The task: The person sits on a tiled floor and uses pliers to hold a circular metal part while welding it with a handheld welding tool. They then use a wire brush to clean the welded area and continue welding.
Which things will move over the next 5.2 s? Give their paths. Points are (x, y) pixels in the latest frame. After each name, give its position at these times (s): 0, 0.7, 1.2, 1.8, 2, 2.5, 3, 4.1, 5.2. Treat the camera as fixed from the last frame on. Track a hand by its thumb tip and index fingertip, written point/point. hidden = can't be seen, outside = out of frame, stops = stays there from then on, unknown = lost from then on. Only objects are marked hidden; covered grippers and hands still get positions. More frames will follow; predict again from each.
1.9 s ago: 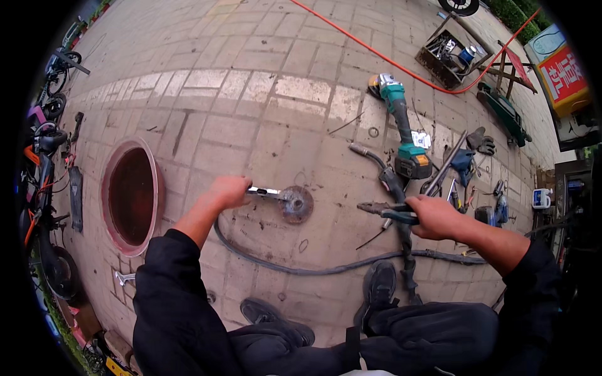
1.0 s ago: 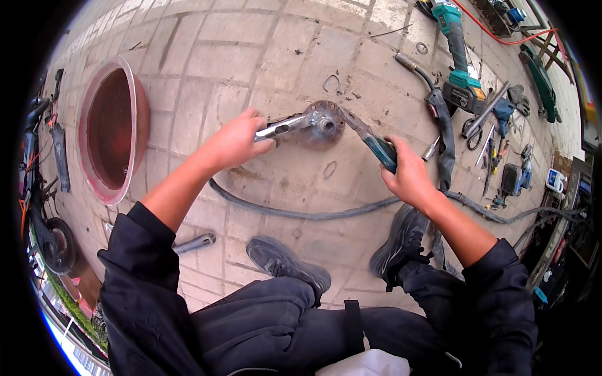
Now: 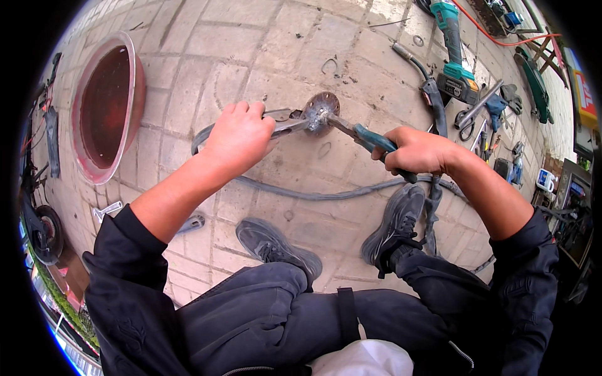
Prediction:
teal-handled pliers: (365, 137) (360, 132) (365, 134) (363, 92) (367, 84) (375, 101) (371, 96) (353, 79) (340, 80)
metal welding ground clamp with cable: (284, 124) (285, 127) (285, 117) (286, 114) (282, 113) (278, 113) (283, 107) (280, 109) (277, 110)
left hand: (267, 144)/(260, 131) (268, 147)/(259, 134) (274, 142)/(265, 128) (267, 134)/(259, 122) (267, 130)/(259, 118) (263, 124)/(251, 116) (267, 114)/(252, 107) (271, 117)/(253, 112) (265, 118)/(250, 113)
right hand: (391, 166)/(381, 161) (394, 154)/(391, 151) (377, 158)/(373, 158) (390, 116)/(392, 105) (394, 108)/(396, 96) (395, 112)/(396, 97) (420, 72)/(417, 84) (335, 52)/(342, 54) (313, 62)/(325, 63)

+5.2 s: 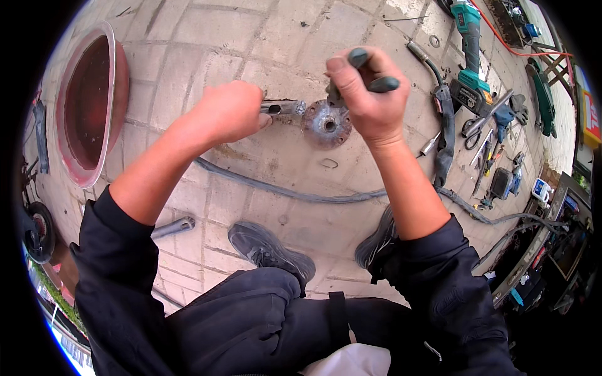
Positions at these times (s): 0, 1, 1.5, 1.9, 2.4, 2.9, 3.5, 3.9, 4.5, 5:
round metal flange with bolt holes: (327, 124) (327, 124) (327, 124) (327, 124) (327, 124) (327, 124) (321, 117) outside (408, 3) outside
teal-handled pliers: (350, 83) (387, 82) (387, 82) (398, 105) (368, 179) (359, 170) (344, 171) (490, 191) (542, 291) (554, 285)
metal welding ground clamp with cable: (276, 108) (293, 193) (199, 92) stops
left hand: (262, 120)/(245, 113) (294, 242)/(281, 205) (155, 153)/(141, 138) (177, 209)/(168, 194) (191, 200)/(185, 185) (190, 205)/(186, 191) (194, 205)/(189, 192) (216, 201)/(210, 187) (244, 203)/(236, 187) (242, 203)/(234, 187)
right hand: (324, 65)/(337, 66) (301, 198)/(288, 211) (409, 75)/(392, 63) (431, 118)/(427, 103) (382, 185)/(378, 196) (372, 160)/(368, 179) (367, 189)/(367, 195) (467, 269)/(450, 260) (519, 304)/(499, 303) (533, 296)/(513, 299)

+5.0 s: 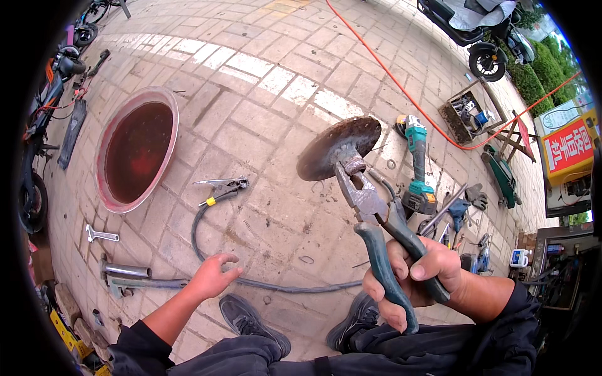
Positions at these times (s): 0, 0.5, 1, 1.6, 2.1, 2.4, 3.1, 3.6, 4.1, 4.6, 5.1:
round metal flange with bolt holes: (339, 149) (337, 150) (378, 142) (390, 206) (406, 192) (390, 192) (321, 167) (324, 170) (316, 223) (310, 227) (308, 229)
teal-handled pliers: (378, 226) (375, 224) (396, 200) hidden hidden hidden (363, 211) (360, 224) (324, 250) (347, 213) (336, 229)
right hand: (424, 270)/(406, 273) (406, 273)/(391, 272) (392, 227)/(389, 217) (408, 208)/(415, 193) (403, 204)/(410, 178) (401, 205)/(409, 190) (374, 247)/(382, 240) (377, 240)/(371, 253) (325, 248)/(318, 258) (352, 237)/(359, 233) (349, 242)/(357, 236)

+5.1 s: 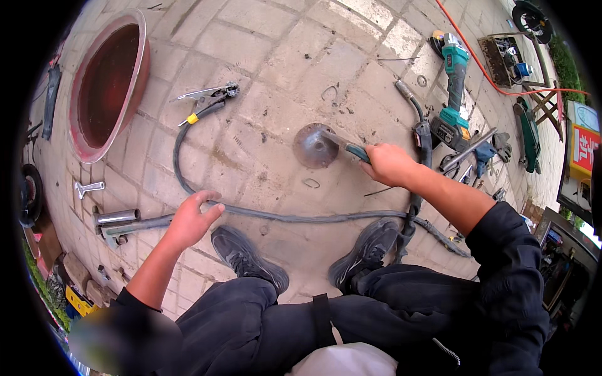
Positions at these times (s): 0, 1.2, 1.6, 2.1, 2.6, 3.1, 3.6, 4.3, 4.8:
teal-handled pliers: (351, 149) (371, 162) (374, 149) (390, 137) (379, 143) (370, 168) (365, 167) (371, 173) (373, 178)
metal welding ground clamp with cable: (211, 98) (211, 98) (211, 98) (211, 98) (210, 100) (230, 146) (229, 164) (298, 162) (319, 152)
left hand: (222, 208)/(215, 196) (214, 233)/(209, 223) (216, 251)/(209, 242) (184, 120)/(177, 88) (199, 123)/(189, 96) (222, 159)/(204, 157) (221, 184)/(211, 169) (299, 177)/(260, 155) (322, 163)/(290, 147)
right hand: (364, 166)/(374, 160) (391, 185)/(391, 169) (389, 169)/(396, 148) (407, 129)/(409, 122) (400, 147)/(401, 135) (381, 188)/(382, 196) (365, 183)/(370, 194) (367, 184)/(371, 197) (368, 189)/(372, 203)

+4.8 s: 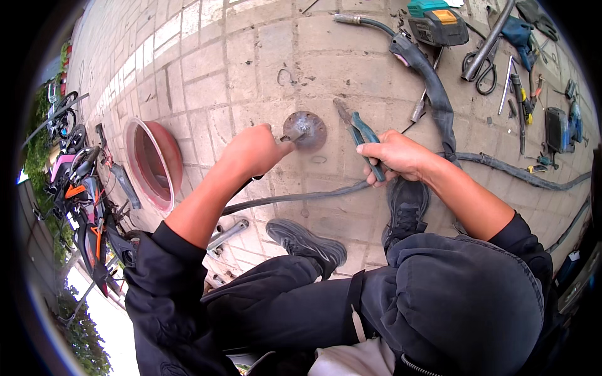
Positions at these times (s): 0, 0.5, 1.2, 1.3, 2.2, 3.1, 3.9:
round metal flange with bolt holes: (305, 132) (306, 136) (311, 149) (315, 148) (299, 154) stops
teal-handled pliers: (361, 133) (364, 130) (353, 81) (350, 83) (346, 57) (352, 148) (324, 168)
metal welding ground clamp with cable: (286, 140) (282, 153) (287, 181) (291, 182) (253, 166) (276, 193) (261, 226)
left hand: (293, 147)/(263, 149) (277, 176)/(263, 173) (289, 207)/(275, 205) (293, 209)/(279, 205) (264, 191)/(239, 172) (280, 214)/(275, 204) (267, 246)/(259, 234)
right hand: (358, 148)/(374, 160) (361, 148)/(373, 157) (363, 114)/(386, 116) (363, 116)/(386, 117) (354, 85)/(380, 89) (370, 168)/(380, 172) (339, 185)/(358, 181)

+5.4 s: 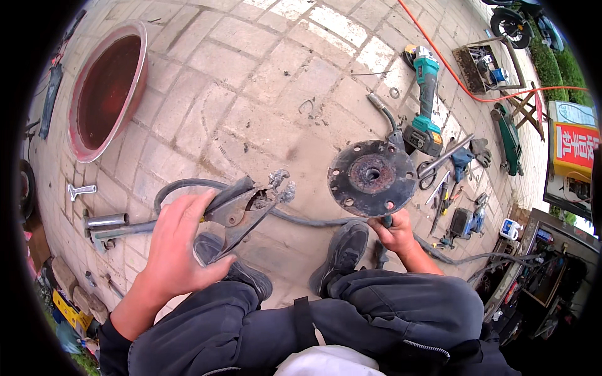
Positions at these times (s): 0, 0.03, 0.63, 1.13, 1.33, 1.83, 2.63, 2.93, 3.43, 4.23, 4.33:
round metal flange with bolt holes: (373, 179) (371, 182) (353, 209) (319, 148) (311, 168) (284, 163) (273, 155) (270, 155) (286, 128) (293, 115) (294, 114)
teal-handled pliers: (387, 221) (388, 224) (377, 200) (366, 180) (358, 167) (326, 156) (313, 145) (309, 145) (310, 124) (303, 109) (311, 103)
metal welding ground clamp with cable: (246, 209) (247, 207) (251, 204) (229, 203) (215, 203) (228, 197) (227, 182) (230, 182) (242, 131) (224, 116) (225, 116)
left hand: (224, 258)/(211, 191) (225, 258)/(213, 191) (228, 259)/(218, 190) (220, 253)/(209, 201) (206, 237)/(199, 203) (215, 229)/(207, 199) (216, 202)/(212, 188) (216, 194)/(214, 182) (219, 136)/(209, 138) (213, 117)/(201, 139) (211, 116)/(203, 141)
right hand: (369, 224)/(370, 215) (370, 224)/(371, 213) (365, 226)/(366, 216) (374, 201)/(382, 194) (394, 178)/(393, 172) (362, 163)/(359, 154) (345, 149)/(343, 144) (341, 146)/(339, 142) (336, 120)/(337, 115) (329, 108)/(327, 94) (333, 100)/(333, 87)

